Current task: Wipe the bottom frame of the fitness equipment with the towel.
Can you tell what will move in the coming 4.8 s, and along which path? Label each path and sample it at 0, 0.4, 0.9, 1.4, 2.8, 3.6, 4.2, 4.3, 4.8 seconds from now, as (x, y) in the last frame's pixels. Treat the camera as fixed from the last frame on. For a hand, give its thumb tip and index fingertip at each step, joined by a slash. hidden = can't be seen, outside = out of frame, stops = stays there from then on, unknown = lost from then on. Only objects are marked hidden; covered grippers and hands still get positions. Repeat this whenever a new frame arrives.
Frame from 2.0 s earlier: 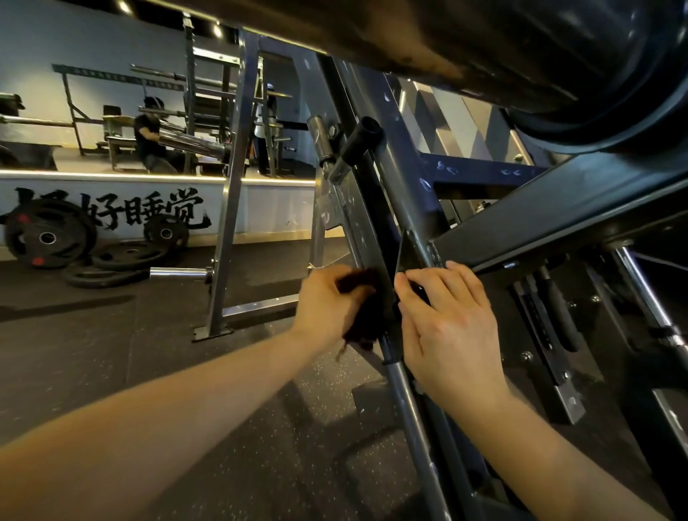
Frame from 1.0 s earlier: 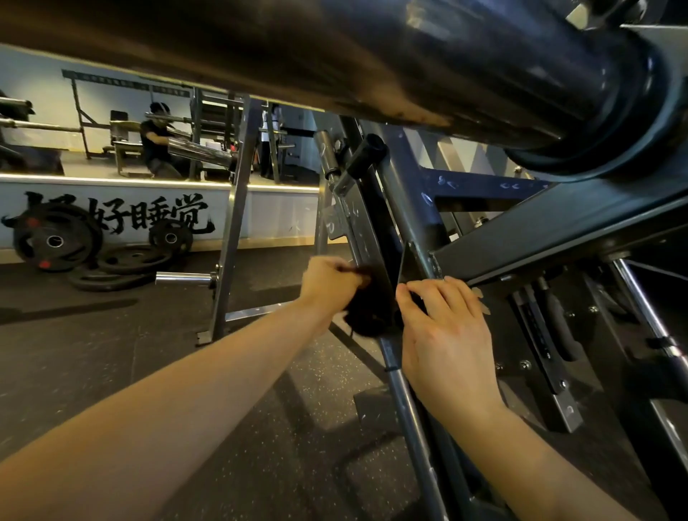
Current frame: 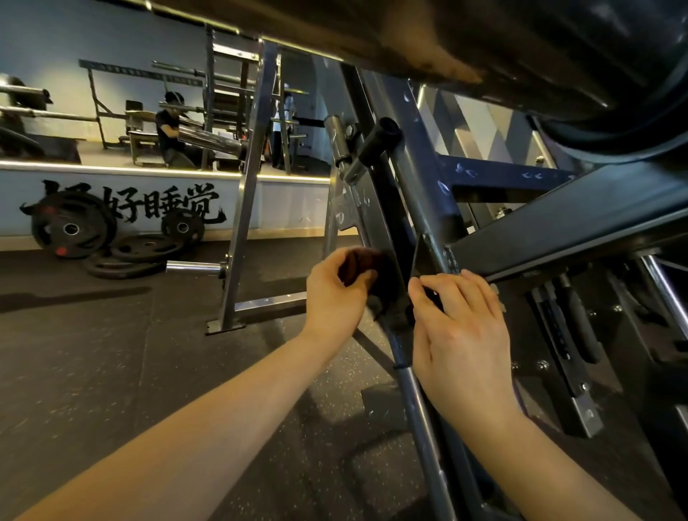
dark red towel: (369, 277) (370, 256) (356, 221) (351, 204) (338, 223) (346, 262) (376, 316) (374, 353) (386, 387)
left hand: (369, 273)/(374, 252) (368, 249)/(374, 235) (360, 217)/(355, 202) (358, 187)/(353, 178) (337, 206)/(331, 198) (351, 254)/(354, 237) (378, 297)/(380, 284) (381, 336)/(383, 320) (399, 374)/(398, 356)
right hand: (430, 306)/(420, 282) (429, 308)/(420, 284) (429, 305)/(420, 284) (426, 308)/(418, 285) (425, 313)/(419, 287) (428, 308)/(418, 284) (427, 304)/(420, 279) (427, 305)/(421, 279) (464, 371)/(449, 322)

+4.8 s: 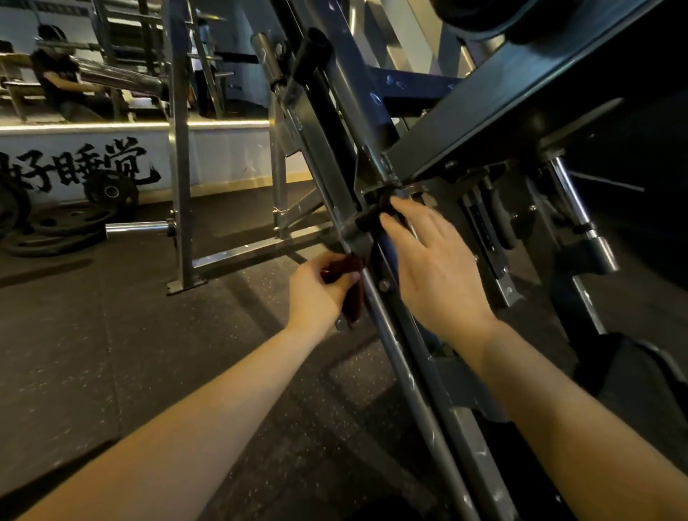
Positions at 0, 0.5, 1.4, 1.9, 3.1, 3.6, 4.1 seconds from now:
dark red towel: (347, 285) (363, 301) (376, 313) (384, 322) (431, 434) (420, 409) (396, 391)
left hand: (357, 272)/(354, 257) (374, 297)/(372, 276) (387, 304)/(384, 288) (395, 306)/(388, 289) (446, 424)/(437, 419) (418, 424)/(409, 389) (363, 386)/(370, 381)
right hand: (406, 253)/(391, 216) (444, 306)/(450, 274) (461, 332)/(488, 302) (462, 343)/(482, 318) (475, 354)/(488, 323) (446, 411)/(430, 406) (411, 375)/(419, 367)

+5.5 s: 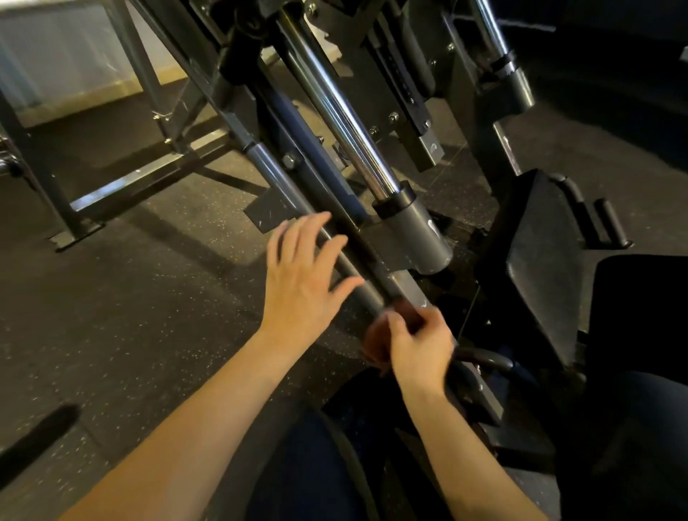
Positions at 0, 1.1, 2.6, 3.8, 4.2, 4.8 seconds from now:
dark red towel: (387, 333) (374, 332) (408, 349) (450, 405) (454, 405) (461, 428)
left hand: (359, 274)/(339, 237) (357, 294)/(341, 248) (394, 324)/(365, 270) (399, 328)/(371, 274) stops
right hand: (393, 312)/(406, 304) (381, 322)/(394, 314) (408, 331)/(410, 320) (454, 385)/(450, 382) (458, 389)/(455, 392) (468, 403)/(477, 397)

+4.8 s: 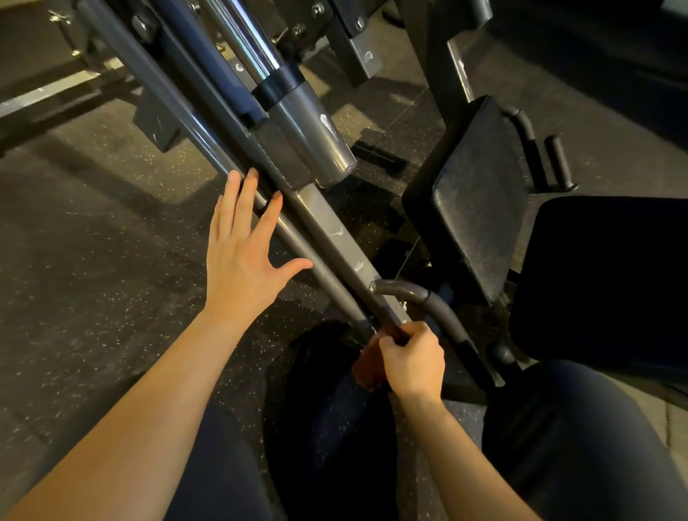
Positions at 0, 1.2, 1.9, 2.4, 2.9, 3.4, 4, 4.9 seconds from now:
dark red towel: (376, 360) (358, 327) (349, 295) (344, 315) (339, 329) (370, 270) (343, 225) (367, 276)
left hand: (309, 255)/(274, 193) (307, 257)/(276, 196) (278, 239)/(266, 193) (271, 226)/(258, 187) (277, 236)/(258, 194) (316, 264)/(264, 181) (313, 263)/(249, 182) (313, 263)/(251, 180)
right hand: (384, 336)/(395, 330) (367, 316)/(378, 315) (355, 291)/(367, 281) (356, 302)/(361, 295) (346, 315)/(348, 306) (371, 251)/(375, 242) (333, 220)/(336, 203) (362, 267)/(363, 252)

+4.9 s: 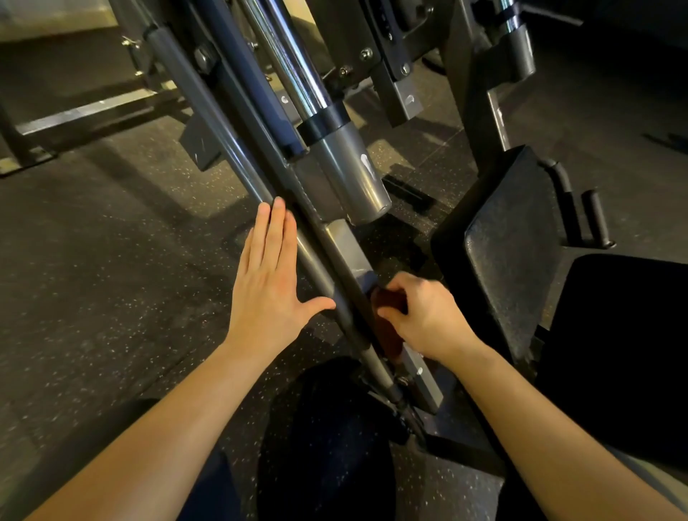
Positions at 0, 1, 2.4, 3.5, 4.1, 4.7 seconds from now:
dark red towel: (387, 317) (377, 280) (356, 272) (399, 309) (420, 413) (421, 370)
left hand: (332, 298)/(282, 209) (333, 298)/(281, 208) (301, 287)/(299, 230) (346, 300)/(346, 259) (372, 330)/(384, 285) (374, 318)/(385, 282)
right hand: (383, 307)/(385, 291) (372, 267)/(379, 256) (341, 305)/(352, 263) (408, 308)/(403, 290) (420, 413)/(421, 400) (400, 385)/(416, 362)

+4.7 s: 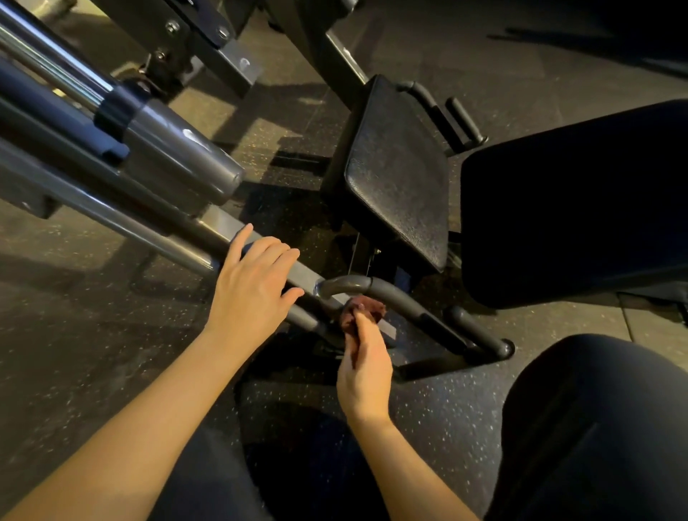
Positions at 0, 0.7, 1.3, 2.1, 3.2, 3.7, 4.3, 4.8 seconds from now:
dark red towel: (361, 315) (360, 311) (352, 320) (303, 265) (297, 248) (369, 354) (388, 337) (280, 351)
left hand: (297, 289)/(291, 250) (299, 288)/(291, 248) (299, 288)/(293, 248) (243, 289)/(233, 257) (239, 308)/(226, 269) (251, 311)/(238, 278) (254, 309)/(245, 285) (249, 312)/(245, 288)
right hand: (348, 336)/(355, 310) (356, 331)/(354, 310) (344, 337)/(340, 316) (309, 243)/(312, 224) (298, 255)/(297, 231) (376, 357)/(371, 353) (385, 355)/(388, 334) (289, 337)/(280, 315)

